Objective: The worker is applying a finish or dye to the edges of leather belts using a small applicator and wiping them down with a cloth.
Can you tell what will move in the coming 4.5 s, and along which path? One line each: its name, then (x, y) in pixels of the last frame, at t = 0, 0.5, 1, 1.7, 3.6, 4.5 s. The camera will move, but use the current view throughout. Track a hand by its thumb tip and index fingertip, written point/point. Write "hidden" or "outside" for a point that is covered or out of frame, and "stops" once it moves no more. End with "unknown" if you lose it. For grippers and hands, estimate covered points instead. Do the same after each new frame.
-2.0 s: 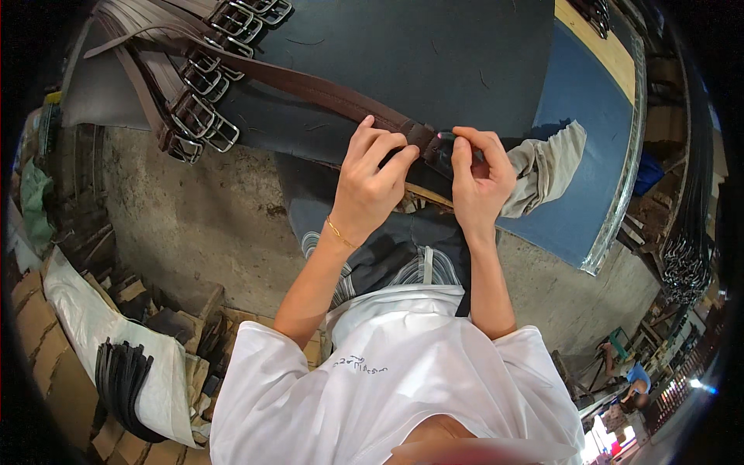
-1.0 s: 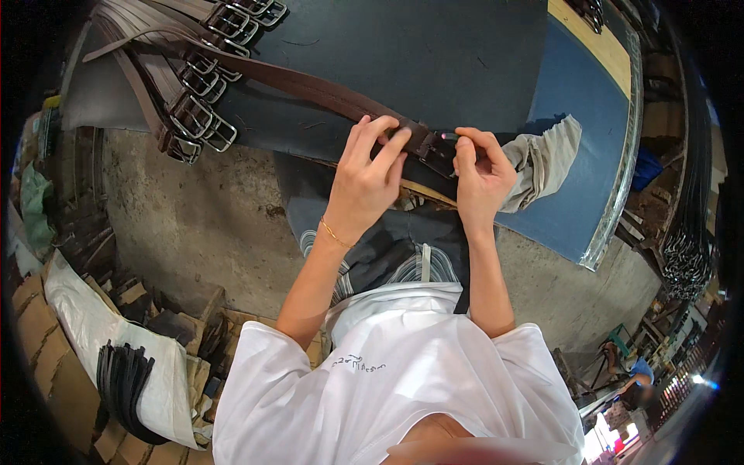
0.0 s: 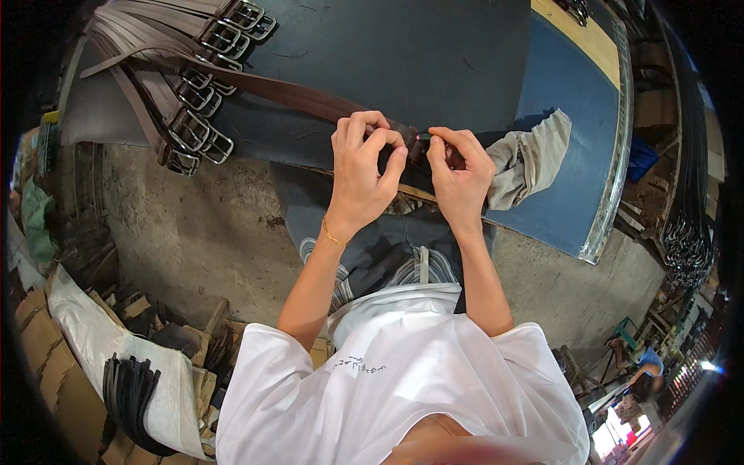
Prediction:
grey wiping cloth: (531, 159) (531, 159) (531, 159) (531, 159) (387, 118) (555, 252)
small pink-tipped applicator stick: (425, 137) (419, 131) (399, 144) (505, 115) (555, 232) (606, 278)
left hand: (401, 151)/(396, 146) (399, 171)/(402, 162) (396, 174)/(404, 169) (443, 180)/(441, 167) (386, 144)/(384, 139) (544, 275)/(551, 269)
right hand: (435, 139)/(434, 132) (427, 133)/(426, 123) (409, 139)/(407, 133) (512, 124)/(508, 108) (545, 240)/(549, 238) (604, 284)/(604, 273)

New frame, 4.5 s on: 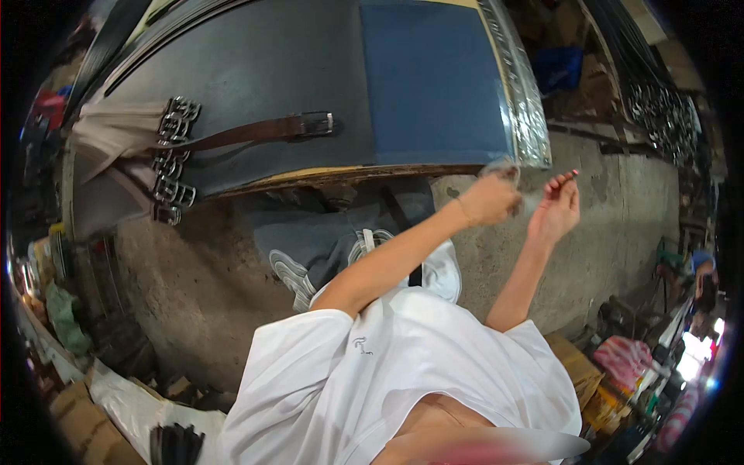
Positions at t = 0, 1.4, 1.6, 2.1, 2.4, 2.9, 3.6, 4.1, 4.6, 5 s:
brown leather belt: (215, 141) (222, 150) (254, 91) (223, 13) (241, 9) (257, 13) hidden hidden hidden hidden
grey wiping cloth: (507, 180) hidden hidden hidden hidden hidden (431, 215) stops
small pink-tipped applicator stick: (571, 174) outside outside outside outside outside (507, 143) (495, 152) (493, 153) (519, 159)
left hand: (506, 207)/(511, 199) (291, 76)/(282, 70) (203, 128)/(191, 129) (88, 97)/(88, 85) (124, 64)/(125, 58) (135, 61)/(134, 49) (262, 103)/(267, 79) (372, 131)/(378, 107) (384, 145)/(389, 125) (455, 155)/(468, 145)
right hand: (572, 181)/(566, 171) outside outside outside outside outside (518, 128)/(513, 128) (499, 152)/(497, 151) (496, 152)/(495, 151) (521, 140)/(517, 136)

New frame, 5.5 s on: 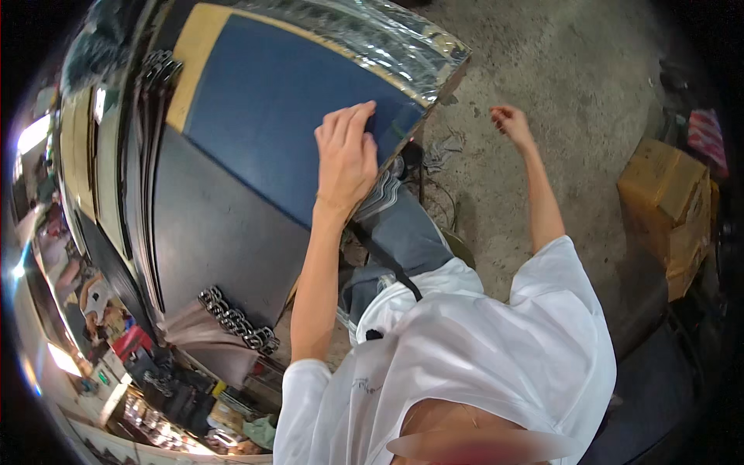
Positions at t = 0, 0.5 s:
left hand: (368, 136)/(376, 104) (322, 157)/(302, 123)
right hand: (494, 112)/(490, 111) (430, 173)/(431, 177)

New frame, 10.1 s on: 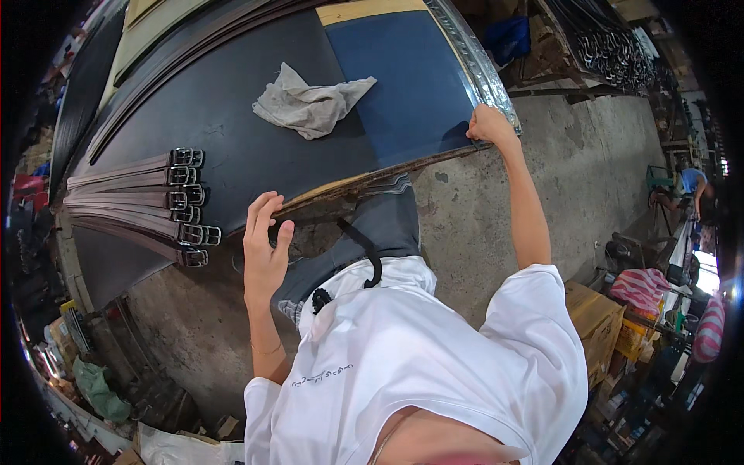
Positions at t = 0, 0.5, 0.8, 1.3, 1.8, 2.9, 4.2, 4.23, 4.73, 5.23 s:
brown leather belt: hidden hidden hidden hidden hidden (132, 205) (223, 190) (225, 190) (234, 188) (231, 188)
grey wiping cloth: (309, 103) (309, 103) (309, 103) (309, 103) (343, 84) (339, 77) stops
small pink-tipped applicator stick: (472, 135) (486, 128) (504, 138) (507, 129) (528, 132) (313, 95) (265, 186) (265, 186) (268, 190) (270, 191)
left hand: (290, 218)/(281, 196) (314, 212)/(305, 197) (304, 213)/(296, 199) (303, 183)/(297, 173) (350, 108)/(329, 83) (193, 198)/(190, 198) (285, 201)/(276, 198) (287, 201)/(277, 198) (297, 202)/(285, 197) (295, 201)/(283, 197)
right hand: (470, 136)/(478, 131) (491, 110)/(481, 112) (525, 121)/(509, 118) (518, 138)/(522, 128) (534, 135)/(535, 126) (315, 89)/(313, 90) (260, 175)/(256, 180) (261, 176)/(257, 180) (268, 180)/(262, 185) (270, 182)/(263, 186)

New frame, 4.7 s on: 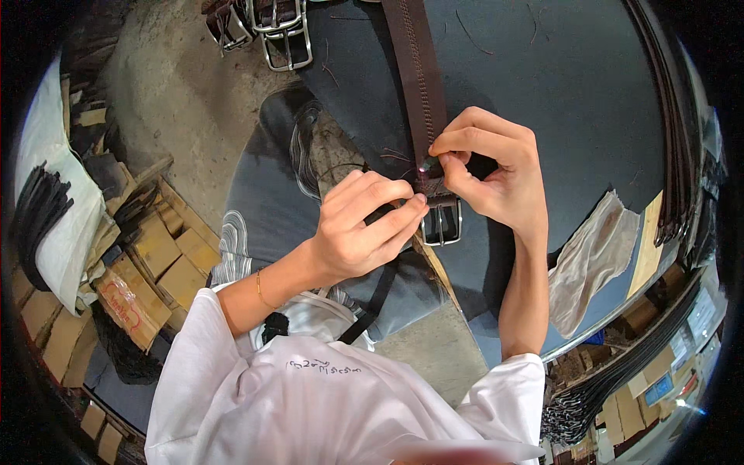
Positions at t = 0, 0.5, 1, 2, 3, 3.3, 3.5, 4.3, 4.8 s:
brown leather belt: (417, 64) (416, 59) (414, 48) (421, 53) (420, 38) (420, 42) (421, 38) (412, 32) (414, 19)
small pink-tipped applicator stick: (429, 163) (427, 165) (465, 126) (466, 168) (476, 157) (510, 208) (465, 203) (440, 198) (519, 251)
left hand: (411, 210)/(420, 202) (413, 210)/(420, 202) (413, 214)/(440, 190) (417, 220)/(452, 196) (400, 199)/(432, 189) (409, 195)/(421, 189) (408, 199)/(411, 196) (404, 203)/(406, 200) (410, 195)/(432, 180)
right hand: (450, 158)/(439, 149) (445, 160)/(436, 148) (483, 125)/(473, 118) (484, 166)/(476, 156) (493, 157)/(484, 147) (522, 211)/(521, 194) (474, 213)/(475, 203) (450, 206)/(455, 200) (521, 255)/(525, 247)

